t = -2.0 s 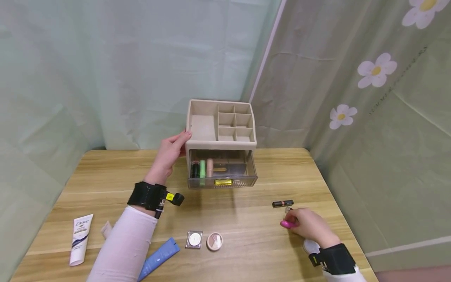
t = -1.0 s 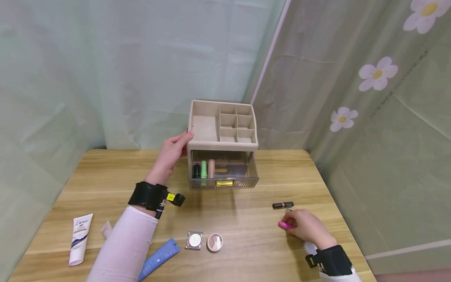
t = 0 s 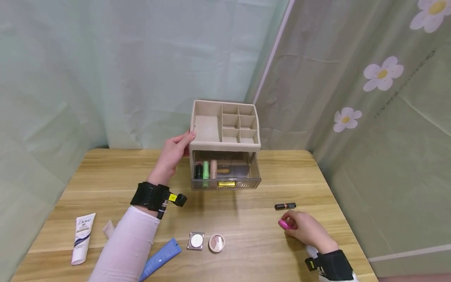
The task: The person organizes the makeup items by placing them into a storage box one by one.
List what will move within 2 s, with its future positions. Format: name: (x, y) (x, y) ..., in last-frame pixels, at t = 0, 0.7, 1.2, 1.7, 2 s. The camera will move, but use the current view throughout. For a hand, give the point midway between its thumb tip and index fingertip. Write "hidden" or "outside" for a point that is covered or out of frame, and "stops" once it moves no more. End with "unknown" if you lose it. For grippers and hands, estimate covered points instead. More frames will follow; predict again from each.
hot pink lipstick tube: (285, 226) (285, 216) (282, 201) (268, 178) (243, 167)
right hand: (276, 228) (274, 214) (270, 197) (257, 171) (233, 160)

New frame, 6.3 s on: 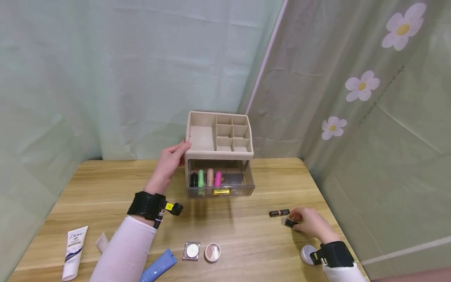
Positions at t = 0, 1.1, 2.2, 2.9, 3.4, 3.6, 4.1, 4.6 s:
black lipstick with clear tip: (290, 223) (289, 224) (286, 224) (283, 223) (278, 215) (277, 210) (271, 190) (256, 172)
right hand: (285, 225) (282, 229) (279, 227) (270, 219) (265, 210) (264, 204) (261, 184) (246, 167)

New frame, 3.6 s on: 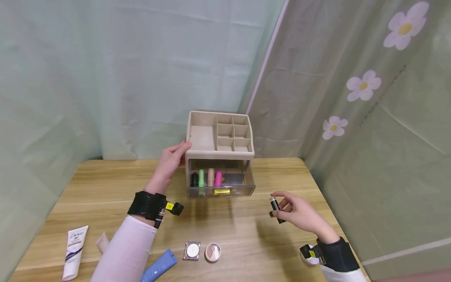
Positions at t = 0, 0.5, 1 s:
black lipstick with clear tip: (278, 210) (272, 190) (257, 172)
right hand: (265, 204) (261, 184) (247, 167)

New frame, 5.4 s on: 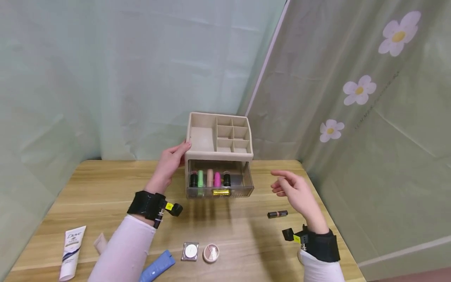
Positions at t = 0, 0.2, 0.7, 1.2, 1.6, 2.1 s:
black lipstick with copper band: (278, 214) (278, 214) (276, 211) (277, 210) (278, 210) (271, 171)
right hand: (267, 177) (275, 196) (270, 215) (269, 212) (268, 207) (263, 168)

